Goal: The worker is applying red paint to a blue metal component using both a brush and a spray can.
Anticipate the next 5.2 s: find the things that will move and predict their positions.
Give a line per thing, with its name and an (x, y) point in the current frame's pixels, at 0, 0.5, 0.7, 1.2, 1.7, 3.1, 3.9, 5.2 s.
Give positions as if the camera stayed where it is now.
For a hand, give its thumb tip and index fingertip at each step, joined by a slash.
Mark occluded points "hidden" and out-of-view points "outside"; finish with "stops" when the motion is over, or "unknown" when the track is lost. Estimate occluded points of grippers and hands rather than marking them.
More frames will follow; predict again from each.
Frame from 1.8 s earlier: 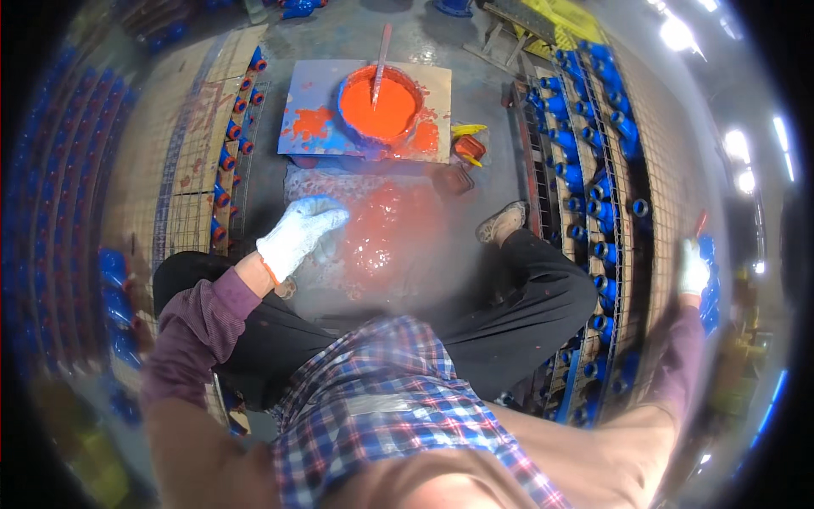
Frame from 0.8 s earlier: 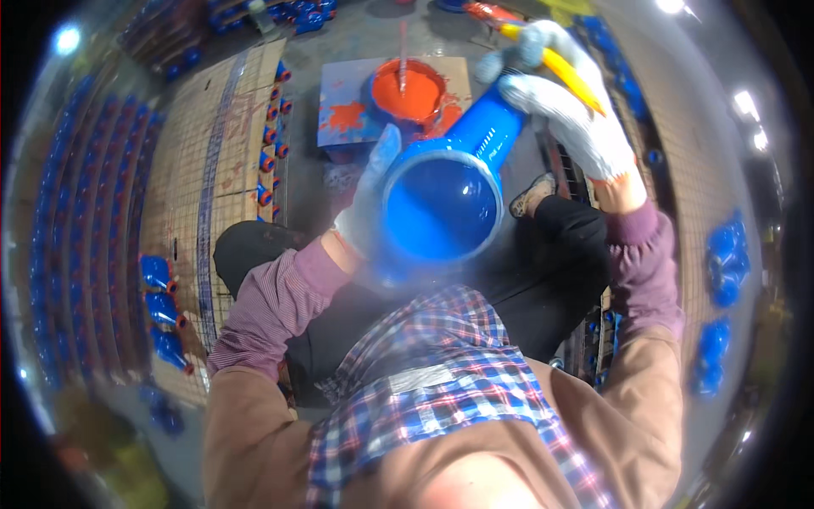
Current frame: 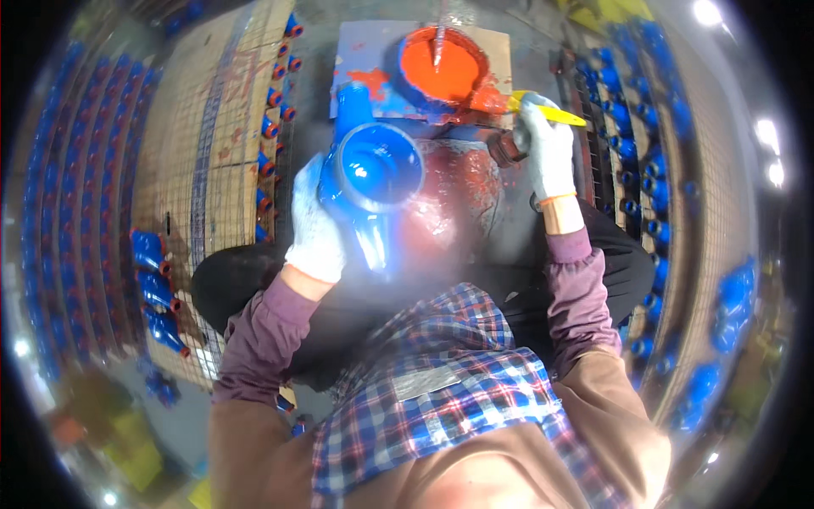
yellow-handled paintbrush: (524, 104) (478, 70) (503, 81) (531, 134) (515, 133) (545, 79) (519, 132) (582, 130)
blue metal valve body: (369, 176) (360, 183) (360, 171) (453, 229) (457, 217) (427, 176) (416, 197) (452, 179)
left hand: (309, 159)/(355, 152) (300, 167)/(350, 156) (330, 175)/(354, 154) (425, 261)/(466, 240) (417, 258)/(452, 255) (427, 182)/(414, 147) (409, 224)/(403, 161) (396, 121)/(434, 128)
right hand: (529, 106)/(525, 98) (463, 73)/(476, 70) (493, 79)/(503, 79) (553, 123)/(531, 127) (534, 129)/(524, 126) (546, 94)/(548, 69) (514, 139)/(515, 122) (589, 140)/(589, 122)

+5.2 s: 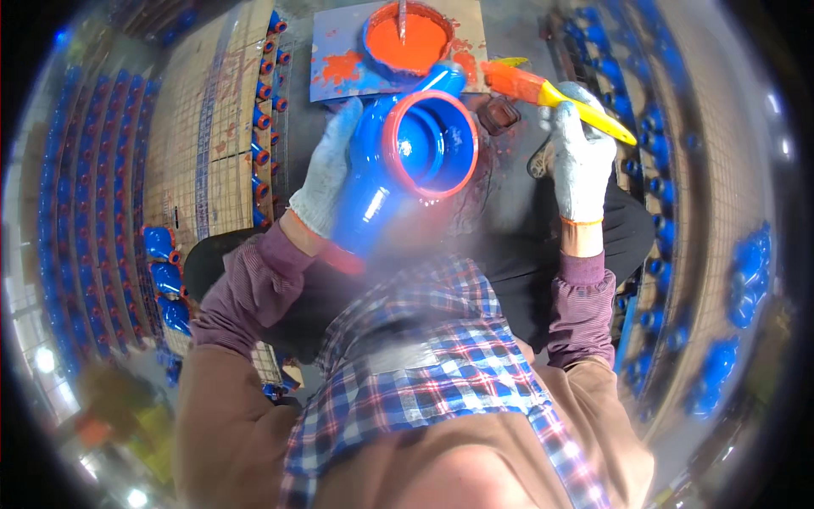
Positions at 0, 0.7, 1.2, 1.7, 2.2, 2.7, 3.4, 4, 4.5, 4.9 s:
yellow-handled paintbrush: (553, 95) (472, 98) (509, 140) (501, 134) (541, 150) (553, 148) (500, 163) (471, 98) (409, 84) (392, 41)
blue metal valve body: (401, 159) (411, 178) (400, 207) (381, 185) (421, 172) (430, 161) (354, 132) (147, 131) (141, 208) hidden
left hand: (355, 111)/(396, 112) (406, 208)/(419, 145) (408, 218)/(410, 166) (382, 173)/(432, 167) (397, 234)/(398, 116) (413, 198)/(406, 114) (358, 101)/(362, 86) (135, 104)/(168, 85) (155, 186)/(156, 194) (154, 187)/(145, 189)
right hand: (561, 105)/(561, 86) (465, 96)/(475, 96) (498, 143)/(499, 126) (511, 149)/(513, 127) (547, 164)/(551, 144) (559, 146)/(566, 130) (491, 165)/(502, 144) (464, 96)/(445, 75) (395, 103)/(389, 71) (396, 84)/(369, 58)

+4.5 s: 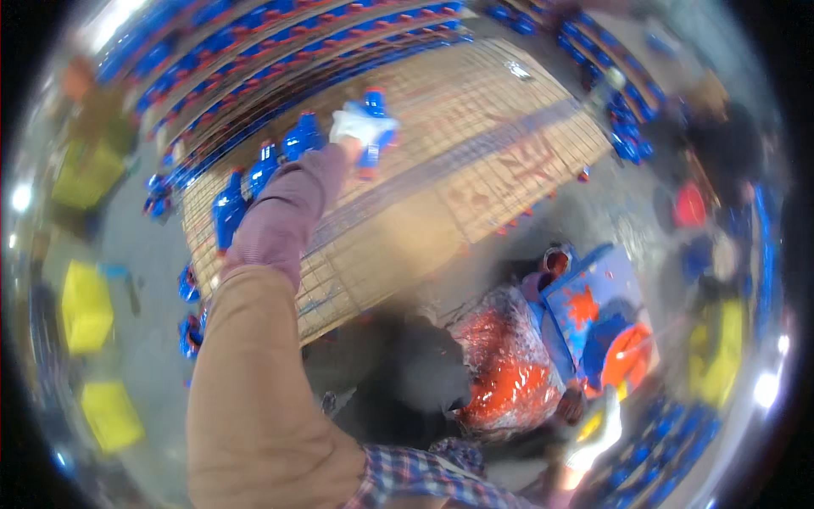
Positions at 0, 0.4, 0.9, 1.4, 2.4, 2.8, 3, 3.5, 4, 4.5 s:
yellow-handled paintbrush: (604, 410) (634, 404) hidden outside (647, 442) (640, 431) (641, 412) (629, 434) (622, 449) outside
blue metal valve body: (371, 130) hidden hidden hidden (387, 145) stops
blue metal valve body: hidden hidden hidden hidden (591, 442) (560, 409) (565, 414) (590, 439) (551, 472) (558, 480)
left hand: (393, 128)/(380, 129) (378, 113)/(370, 98) (376, 188)/(374, 169) (420, 184)/(416, 156) (608, 420)/(608, 439) (573, 368)/(582, 393) (580, 381)/(583, 389) (570, 461)/(609, 421) (515, 479)/(538, 499) (543, 472)/(577, 488)
right hand: (589, 404)/(609, 390) (608, 417)/(623, 403) outside outside (659, 457)/(654, 430) (642, 431)/(644, 423) (640, 411)/(642, 408) (635, 435)/(629, 429) (637, 452)/(623, 444) outside/(628, 501)

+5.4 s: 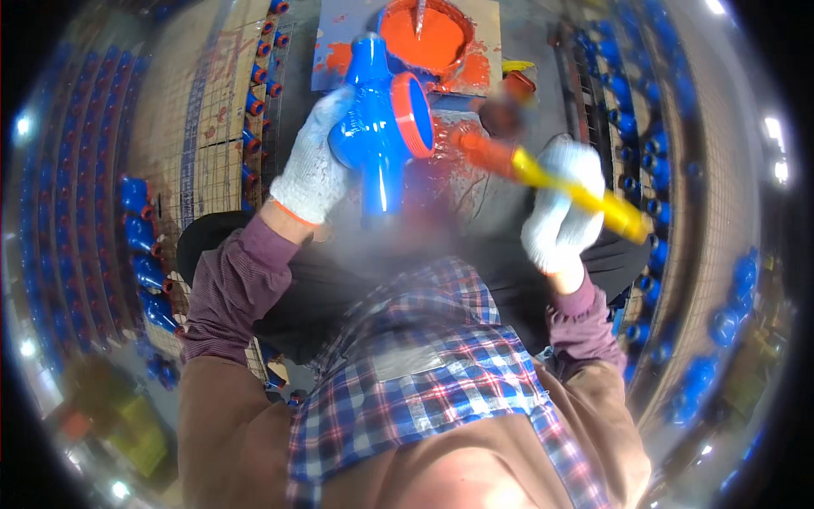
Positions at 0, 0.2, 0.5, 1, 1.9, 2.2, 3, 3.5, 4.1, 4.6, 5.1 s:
yellow-handled paintbrush: (538, 173) (520, 66) (474, 76) (508, 119) (576, 115) (545, 86) (516, 136) (513, 133) (560, 144) (505, 123) (497, 193)
blue metal valve body: (378, 127) (398, 142) (410, 167) (394, 185) (413, 159) (425, 188) (413, 213) (407, 189) (442, 176) (419, 163) (414, 164)
left hand: (347, 86)/(380, 88) (408, 170)/(392, 118) (396, 194)/(402, 132) (402, 201)/(399, 160) (322, 105)/(379, 91) (401, 130)/(421, 127) (402, 181)/(412, 170) (385, 162)/(454, 171) (411, 206)/(427, 113) (404, 160)/(448, 148) (394, 179)/(413, 122)
right hand: (549, 171)/(539, 152) (519, 69)/(521, 58) (473, 59)/(480, 66) (519, 123)/(515, 103) (591, 126)/(590, 106) (557, 82)/(549, 77) (520, 135)/(519, 119) (526, 149)/(524, 125) (578, 148)/(574, 134) (506, 119)/(504, 108) (479, 188)/(490, 176)

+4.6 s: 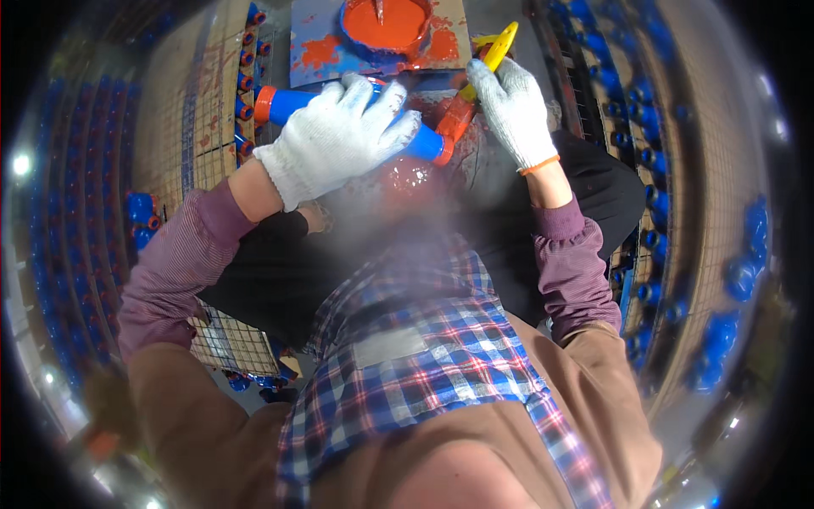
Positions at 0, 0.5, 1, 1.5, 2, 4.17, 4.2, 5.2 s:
yellow-handled paintbrush: (473, 87) (464, 151) (505, 79) (425, 46) (357, 78) (529, 34) (524, 35) (382, 211)
blue metal valve body: (356, 121) (368, 130) (191, 103) (127, 154) (131, 184) (93, 211) stops
blue metal valve body: hidden hidden hidden hidden hidden (341, 125) (334, 126) (336, 159)
left hand: (371, 133)/(410, 114) (369, 154)/(380, 98) (200, 58)/(239, 47) (127, 132)/(140, 128) (137, 160)/(124, 173) (266, 95)/(360, 73) (258, 100)/(349, 76) (334, 162)/(365, 135)
right hand: (473, 82)/(470, 72) (446, 149)/(454, 135) (508, 84)/(509, 67) (426, 52)/(424, 42) (361, 92)/(338, 69) (591, 15)/(531, 13) (587, 20)/(528, 17) (544, 255)/(542, 241)

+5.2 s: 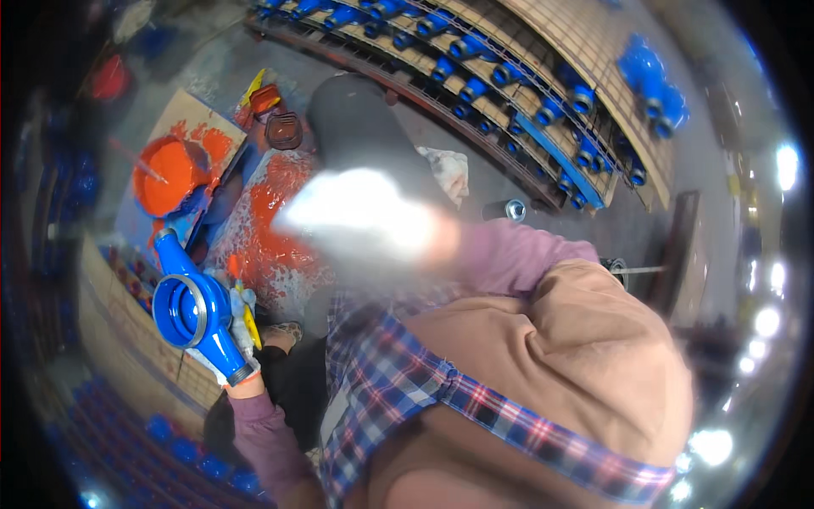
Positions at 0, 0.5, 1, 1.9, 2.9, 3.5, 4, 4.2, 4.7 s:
yellow-handled paintbrush: (244, 303) (244, 292) (241, 290) (239, 332) hidden hidden hidden hidden (231, 319)
paint-stained white rag: (444, 172) (435, 172) (478, 227) hidden hidden hidden hidden hidden hidden
silver spray can: hidden hidden (448, 178) (428, 131) (230, 335) (238, 322) (231, 343) (228, 336) (283, 214)
left hand: (194, 310)/(196, 279) (217, 291)/(199, 272) (231, 287)/(203, 271) (169, 311)/(189, 270) (162, 310)/(170, 271) (168, 306)/(180, 272) (165, 312)/(176, 278) (166, 308)/(178, 274) (162, 313)/(174, 281)
right hand: (323, 225)/(305, 223) (441, 192)/(432, 183) (492, 260)/(489, 253) (433, 130)/(453, 93) (232, 328)/(171, 290) (234, 322)/(181, 270) (232, 336)/(172, 302) (229, 336)/(172, 308) (255, 187)/(221, 92)

